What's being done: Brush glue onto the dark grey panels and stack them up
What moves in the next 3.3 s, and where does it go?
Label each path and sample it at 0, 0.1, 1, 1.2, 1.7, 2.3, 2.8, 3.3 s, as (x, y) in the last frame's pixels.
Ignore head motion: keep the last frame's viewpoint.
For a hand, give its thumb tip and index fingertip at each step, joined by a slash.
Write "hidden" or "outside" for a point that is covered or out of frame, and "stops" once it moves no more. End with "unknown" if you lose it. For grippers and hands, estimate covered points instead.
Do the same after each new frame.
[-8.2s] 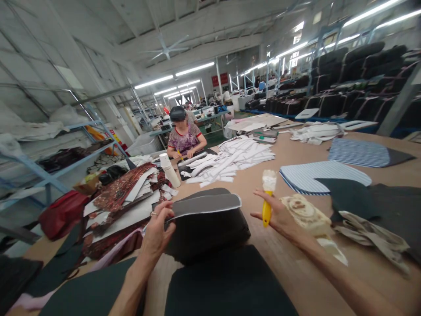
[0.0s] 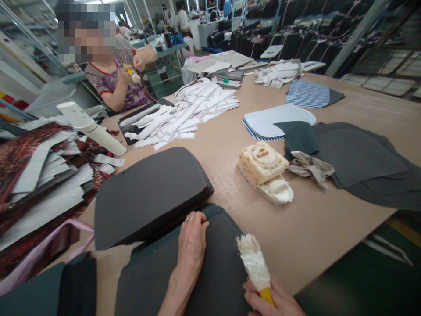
yellow-handled glue brush: hidden hidden (261, 282) (260, 282) (257, 283) (232, 259) (236, 254) (192, 273)
dark grey panel: (184, 276) (182, 282) (176, 313) (177, 310) (176, 312) outside outside outside
left hand: (203, 223)/(206, 226) (203, 223)/(207, 223) (205, 225)/(206, 230) (204, 223)/(206, 229) (205, 224)/(207, 222) (209, 293)/(201, 260) outside/(138, 315) outside/(136, 312)

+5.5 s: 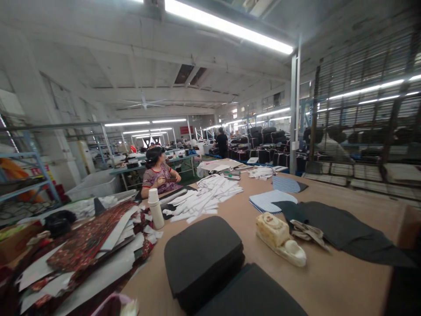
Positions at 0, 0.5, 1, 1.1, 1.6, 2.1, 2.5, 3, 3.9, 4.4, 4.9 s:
yellow-handled glue brush: hidden hidden (270, 247) (289, 257) (294, 275) (263, 229) (187, 250) (175, 257) (186, 217) (196, 212) (231, 206)

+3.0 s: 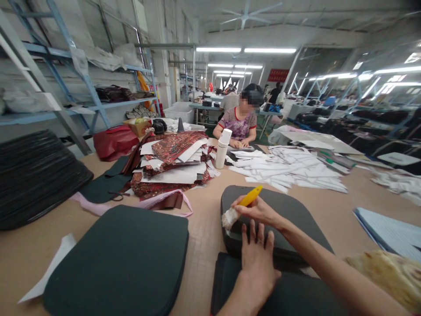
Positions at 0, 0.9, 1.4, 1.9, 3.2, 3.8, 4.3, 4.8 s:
yellow-handled glue brush: (241, 205) (259, 172) (275, 174) (342, 199) hidden (266, 241) outside outside
dark grey panel: (275, 219) (275, 219) (275, 219) (275, 219) (275, 219) (275, 219) (275, 219) (283, 212)
left hand: (285, 274)/(272, 233) (296, 270)/(275, 229) (294, 273)/(276, 229) (275, 267)/(276, 229) (286, 266)/(276, 229) (227, 218)/(233, 205) (240, 233)/(246, 212) (254, 227)/(261, 223)
right hand: (234, 207)/(234, 207) (255, 175)/(253, 175) (273, 174)/(270, 176) (329, 193)/(322, 194) unknown

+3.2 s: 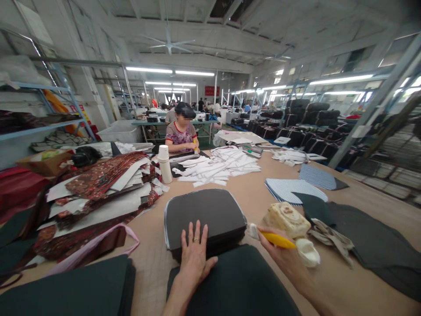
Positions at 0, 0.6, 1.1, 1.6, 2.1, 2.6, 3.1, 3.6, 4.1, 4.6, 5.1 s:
yellow-handled glue brush: hidden (189, 243) (279, 219) (286, 211) (264, 207) (292, 236) (307, 268) (309, 281) (301, 284) (299, 287) (296, 284)
dark grey panel: (204, 215) (204, 215) (204, 215) (209, 209) (217, 214) (218, 249) (238, 290) outside outside outside outside
left hand: (215, 255)/(207, 226) (162, 238)/(169, 221) (176, 246)/(181, 223) (185, 234)/(191, 227) (164, 216)/(167, 215) (140, 276)/(147, 238) outside/(165, 273) outside outside outside outside

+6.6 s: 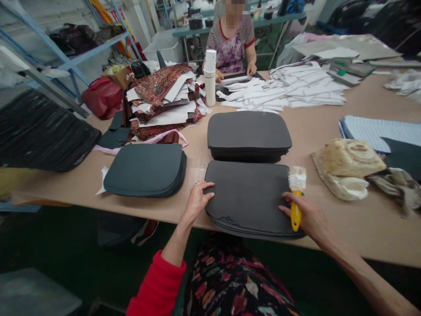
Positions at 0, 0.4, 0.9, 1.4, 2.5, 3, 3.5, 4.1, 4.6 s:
yellow-handled glue brush: (297, 197) (296, 197) (296, 197) (301, 208) (304, 203) (304, 203) (303, 203) (294, 189) (302, 200)
dark grey panel: (251, 196) (249, 195) (249, 195) (246, 199) (255, 177) (273, 173) (267, 174) (254, 198) (250, 202)
left hand: (213, 194)/(215, 185) (212, 195)/(214, 185) (210, 195)/(218, 188) (211, 202)/(220, 196) (278, 165)/(282, 163) (283, 162)/(282, 163) (281, 162)/(281, 155) (277, 199)/(275, 180) (211, 186)/(209, 174)
right hand: (281, 206)/(282, 197) (280, 207)/(282, 199) (281, 206)/(282, 198) (286, 213)/(284, 203) (293, 208)/(290, 201) unknown

